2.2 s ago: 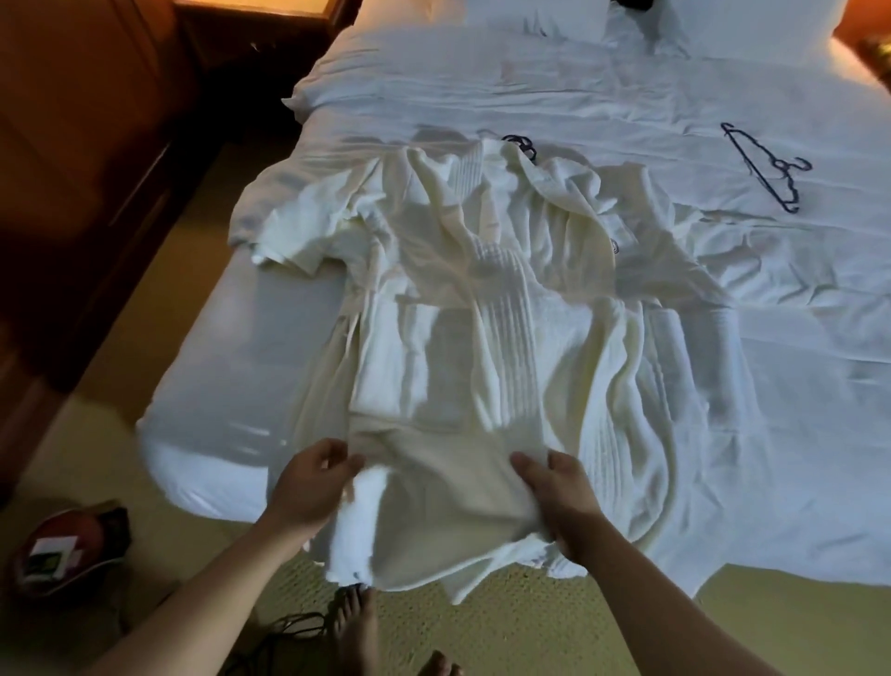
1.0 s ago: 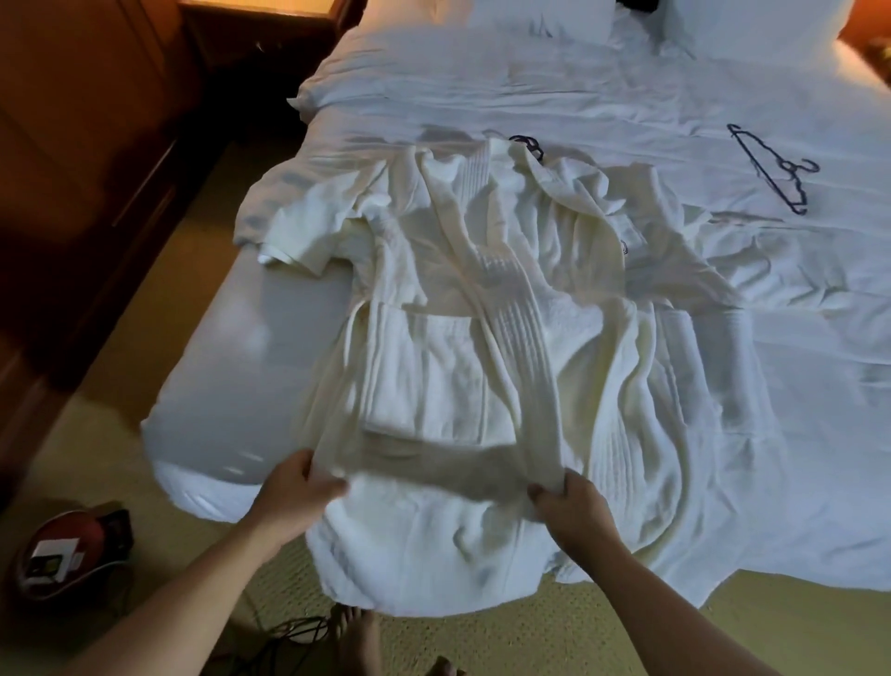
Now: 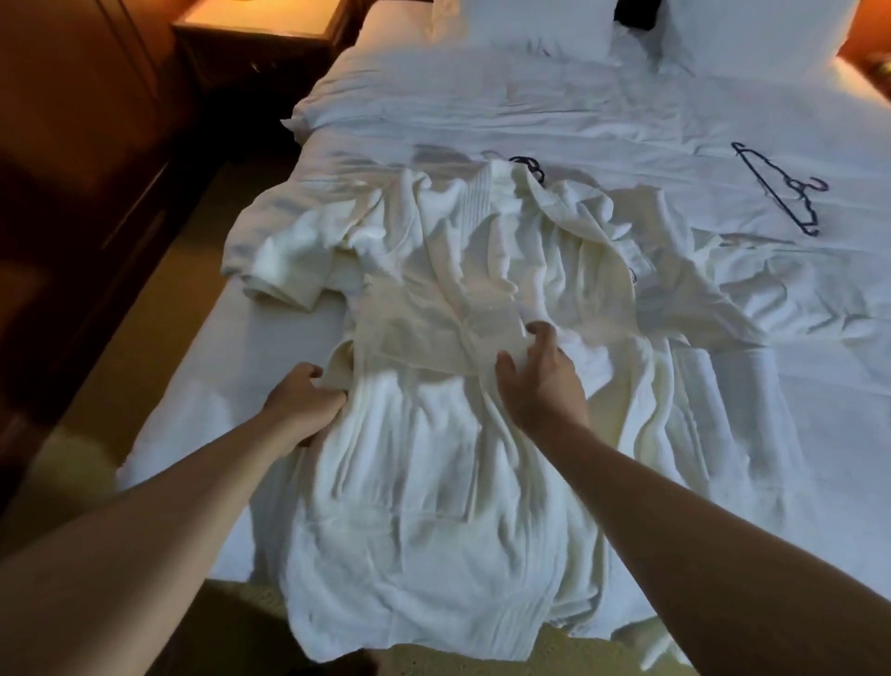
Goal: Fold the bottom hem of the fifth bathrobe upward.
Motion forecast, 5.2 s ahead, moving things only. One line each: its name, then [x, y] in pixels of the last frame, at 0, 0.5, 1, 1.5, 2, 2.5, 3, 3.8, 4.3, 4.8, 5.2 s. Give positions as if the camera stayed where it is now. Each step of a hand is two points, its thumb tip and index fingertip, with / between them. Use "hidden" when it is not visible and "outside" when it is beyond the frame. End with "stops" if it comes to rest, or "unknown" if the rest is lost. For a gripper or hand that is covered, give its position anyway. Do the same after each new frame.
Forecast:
white bathrobe with belt: [473, 383] [454, 346] [453, 345] [452, 342] [455, 354] [468, 355] [492, 357] [491, 382] [485, 394] [508, 403] [532, 403]
left hand: [343, 392]/[328, 387] [260, 307]/[267, 287] [302, 357]/[292, 351] [320, 362]/[281, 336] [238, 338]/[247, 302] [383, 297]/[380, 309] [380, 318]/[372, 328] [378, 369]/[362, 390] [344, 444]/[340, 447] [366, 475]/[357, 419] [613, 527]/[598, 465]
right hand: [503, 355]/[524, 333] [502, 360]/[516, 319] [467, 335]/[508, 339] [477, 341]/[507, 343] [475, 339]/[509, 343] [505, 317]/[510, 309] [555, 290]/[550, 305] [534, 370]/[581, 352] [519, 478]/[535, 471] [564, 524]/[572, 542] [777, 552]/[781, 533]

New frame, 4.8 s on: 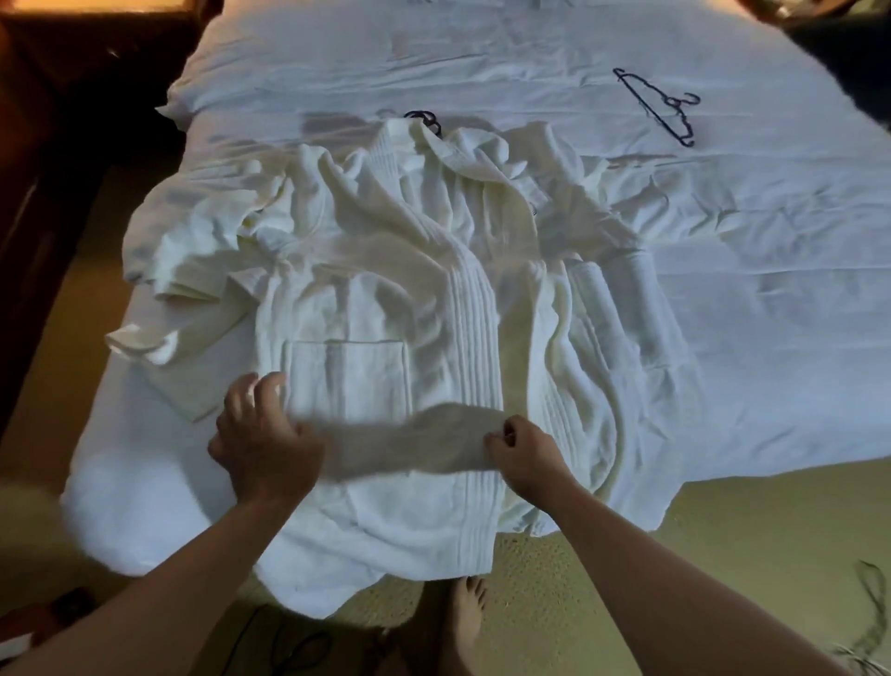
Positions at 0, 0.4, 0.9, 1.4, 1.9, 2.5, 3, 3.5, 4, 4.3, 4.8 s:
white bathrobe with belt: [425, 342] [444, 336] [481, 347] [489, 347] [489, 341] [514, 326] [518, 304] [544, 275] [566, 247] [511, 230] [531, 247]
left hand: [303, 431]/[285, 384] [531, 424]/[513, 378] [520, 411]/[515, 424] [498, 432]/[483, 447] [503, 388]/[474, 396] [674, 315]/[625, 295] [629, 306]/[623, 291] [663, 276]/[654, 264] [693, 250]/[682, 258] [574, 207]/[562, 195] [505, 205]/[507, 203]
right hand: [492, 434]/[501, 447] [662, 412]/[666, 398] [704, 439]/[712, 466] [702, 479]/[702, 472] [698, 436]/[713, 441] [648, 406]/[622, 388] [701, 343]/[709, 349] [784, 318]/[774, 321] [797, 281]/[770, 264] [683, 216]/[667, 212] [593, 199]/[591, 210]

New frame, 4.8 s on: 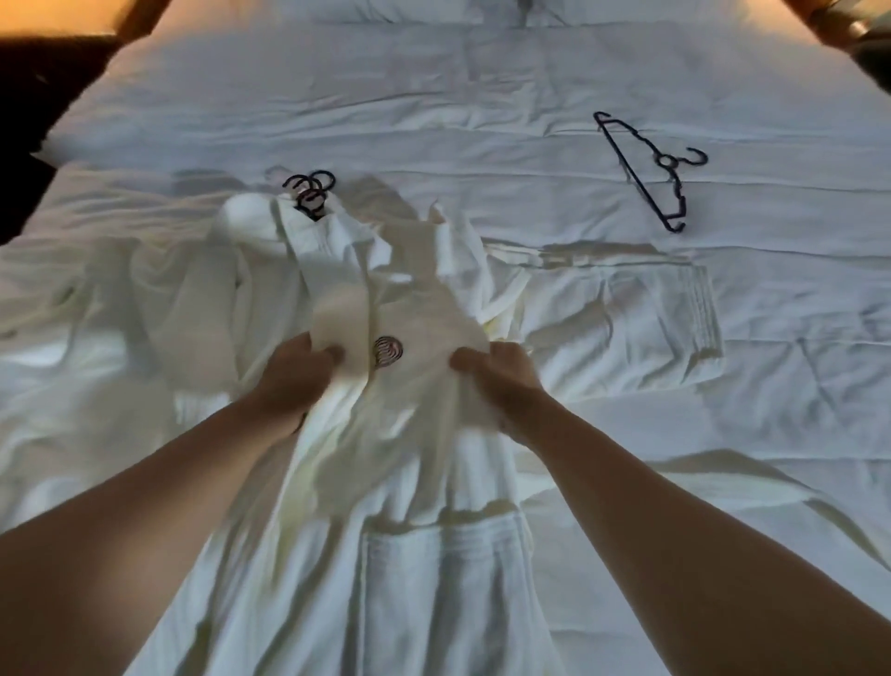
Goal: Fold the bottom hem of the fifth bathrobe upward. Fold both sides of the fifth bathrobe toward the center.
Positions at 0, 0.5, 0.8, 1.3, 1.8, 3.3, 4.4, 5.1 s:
white bathrobe with belt: [313, 460] [306, 434] [311, 401] [328, 383] [360, 344] [458, 293] [480, 254] [454, 284]
left hand: [336, 350]/[342, 347] [333, 328]/[323, 327] [335, 277]/[338, 300] [360, 258]/[333, 261] [400, 242]/[392, 211] [584, 350]/[613, 347] [652, 272]/[657, 255] [649, 267]/[641, 234]
right hand: [456, 362]/[457, 373] [447, 340]/[447, 349] [503, 280]/[454, 313] [508, 241]/[496, 247] [559, 226]/[577, 261] [717, 305]/[696, 302] [686, 309]/[686, 321] [690, 316]/[700, 277]

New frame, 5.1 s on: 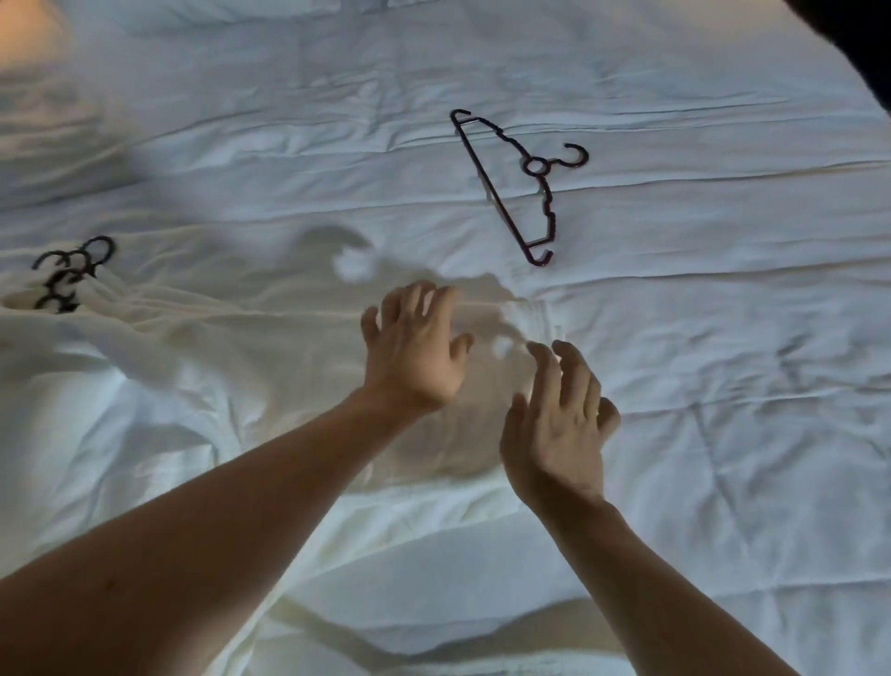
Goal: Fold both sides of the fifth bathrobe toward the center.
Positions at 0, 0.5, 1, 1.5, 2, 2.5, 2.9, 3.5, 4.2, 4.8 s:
white bathrobe with belt: [125, 439] outside [55, 530] outside outside outside outside outside outside outside
left hand: [468, 340]/[457, 295] [211, 379]/[225, 366] [79, 344]/[81, 362] outside/[6, 304] outside outside outside outside outside outside
right hand: [521, 409]/[530, 354] [411, 418]/[426, 376] [135, 351]/[149, 308] [194, 272]/[216, 275] [92, 362]/[124, 309] [39, 363]/[47, 312] outside outside outside outside

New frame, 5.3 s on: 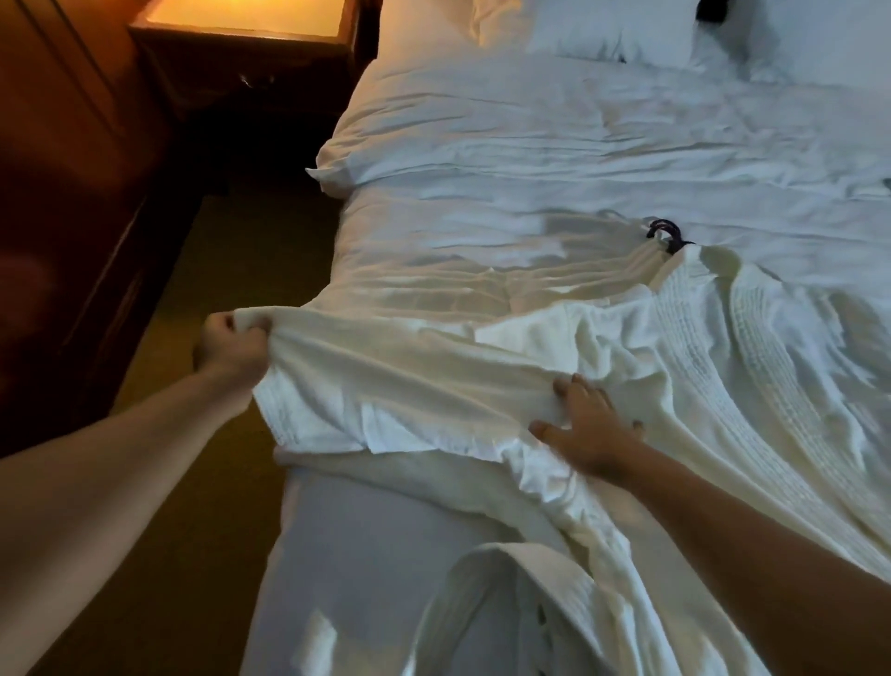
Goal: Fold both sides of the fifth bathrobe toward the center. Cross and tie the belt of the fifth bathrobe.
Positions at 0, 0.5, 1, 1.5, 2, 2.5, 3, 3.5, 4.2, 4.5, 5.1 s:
white bathrobe with belt: [724, 474] [681, 483] [708, 489] [726, 440] [731, 445] [803, 582] [822, 639] [808, 640] outside outside hidden
left hand: [264, 313]/[245, 318] [283, 352]/[264, 315] [280, 391]/[246, 362] [366, 336]/[353, 299] [351, 337]/[357, 290] [432, 389]/[415, 329] outside/[615, 625] [491, 656]/[492, 636] [420, 644]/[394, 606] outside unknown
right hand: [530, 420]/[556, 379] [380, 429]/[411, 352] [391, 465]/[409, 383] [489, 333]/[496, 290] [485, 347]/[506, 301] [630, 508]/[620, 486] outside outside outside outside unknown

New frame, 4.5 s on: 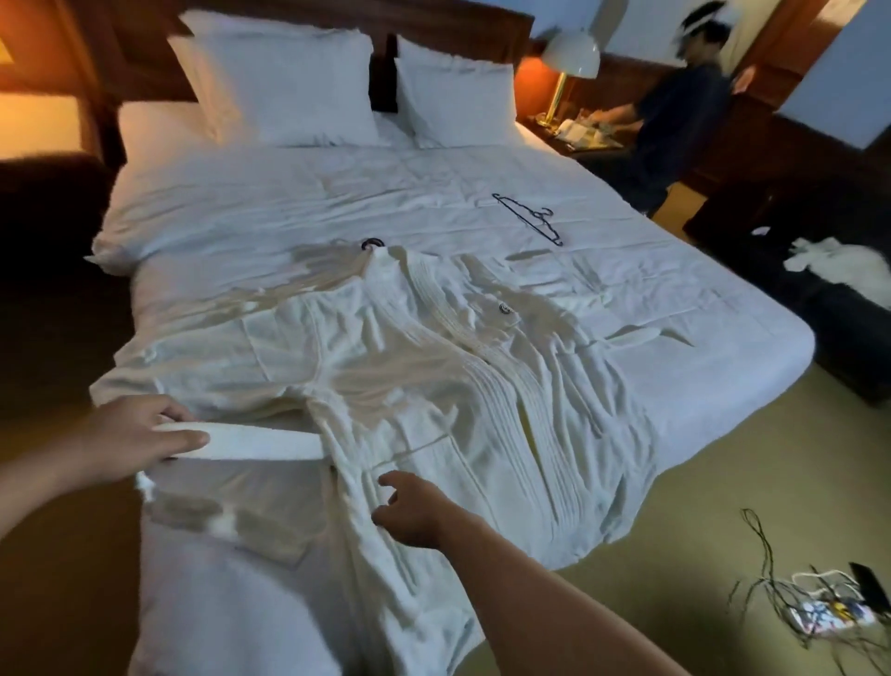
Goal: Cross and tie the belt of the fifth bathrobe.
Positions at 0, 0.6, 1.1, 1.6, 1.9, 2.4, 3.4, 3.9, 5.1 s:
white bathrobe with belt: [452, 397] [574, 392] [579, 336] [576, 330] [575, 327] [527, 340] [580, 259] [599, 272] [592, 296]
left hand: [207, 439]/[194, 433] [455, 128]/[462, 135] [553, 173]/[577, 165] [564, 208]/[557, 225] [566, 247]/[559, 263] [543, 273]/[542, 288] [523, 17]/[520, 59] [528, 32]/[519, 54] [576, 56]/[558, 78]
right hand: [379, 509]/[385, 475] [565, 329]/[552, 305] [648, 281]/[637, 266] [624, 281]/[615, 273] [633, 298]/[631, 301] [583, 318]/[580, 330] [623, 88]/[612, 81] [600, 85]/[591, 85] [584, 162]/[569, 150]

